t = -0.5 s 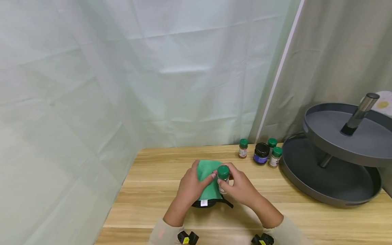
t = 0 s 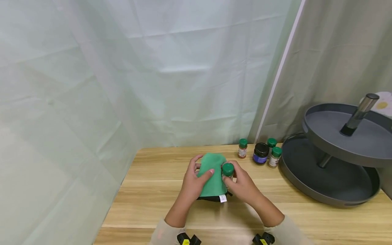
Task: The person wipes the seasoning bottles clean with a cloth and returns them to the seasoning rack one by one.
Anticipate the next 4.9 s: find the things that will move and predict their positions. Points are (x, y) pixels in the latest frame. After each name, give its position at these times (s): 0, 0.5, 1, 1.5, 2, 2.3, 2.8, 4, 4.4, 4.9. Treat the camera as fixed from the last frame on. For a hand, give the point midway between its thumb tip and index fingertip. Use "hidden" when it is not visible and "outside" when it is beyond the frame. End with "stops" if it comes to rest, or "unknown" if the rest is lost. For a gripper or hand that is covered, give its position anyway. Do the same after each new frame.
left hand: (202, 162) (203, 160) (208, 165) (206, 163) (206, 161) (211, 161) (213, 167) (211, 165) (213, 167) (213, 167)

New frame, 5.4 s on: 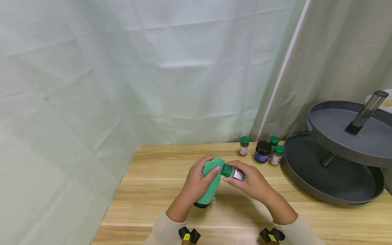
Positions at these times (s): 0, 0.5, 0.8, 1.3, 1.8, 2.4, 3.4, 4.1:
green cleaning cloth with black trim: (210, 182) (218, 184) (220, 185) (224, 189) (230, 196) (220, 186) (229, 194) (220, 185)
green-capped seasoning bottle: (233, 173) (233, 168) (231, 173) (234, 170) (241, 167) (231, 172) (239, 166) (230, 173)
left hand: (212, 163) (212, 162) (212, 162) (217, 166) (228, 174) (213, 163) (225, 171) (211, 162)
right hand: (218, 173) (221, 167) (221, 165) (225, 162) (237, 155) (224, 162) (235, 156) (220, 165)

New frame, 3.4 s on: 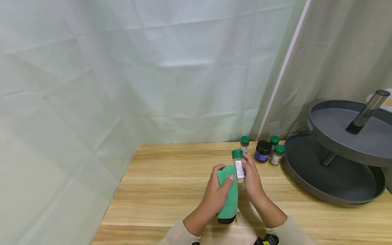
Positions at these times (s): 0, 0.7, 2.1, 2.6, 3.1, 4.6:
green cleaning cloth with black trim: (229, 194) (219, 185) (222, 186) (223, 189) (229, 193) (228, 191)
green-capped seasoning bottle: (239, 166) (230, 173) (232, 171) (234, 171) (240, 166) (239, 167)
left hand: (224, 171) (211, 161) (214, 163) (217, 165) (224, 171) (223, 170)
right hand: (235, 156) (220, 165) (224, 162) (226, 162) (237, 157) (236, 160)

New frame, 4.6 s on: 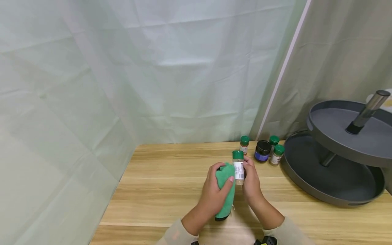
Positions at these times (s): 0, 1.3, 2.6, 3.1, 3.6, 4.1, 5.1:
green-capped seasoning bottle: (239, 167) (241, 168) (239, 167) (245, 163) (242, 159) (237, 162) (239, 160)
left hand: (223, 170) (225, 172) (221, 169) (223, 172) (220, 170) (216, 167) (214, 167)

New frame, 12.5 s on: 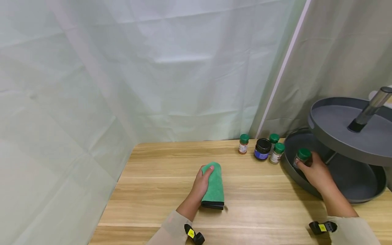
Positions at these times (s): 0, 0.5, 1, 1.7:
green-capped seasoning bottle: (301, 159) (299, 154) (297, 150) (298, 146)
right hand: (297, 157) (294, 152) (297, 146) (279, 149)

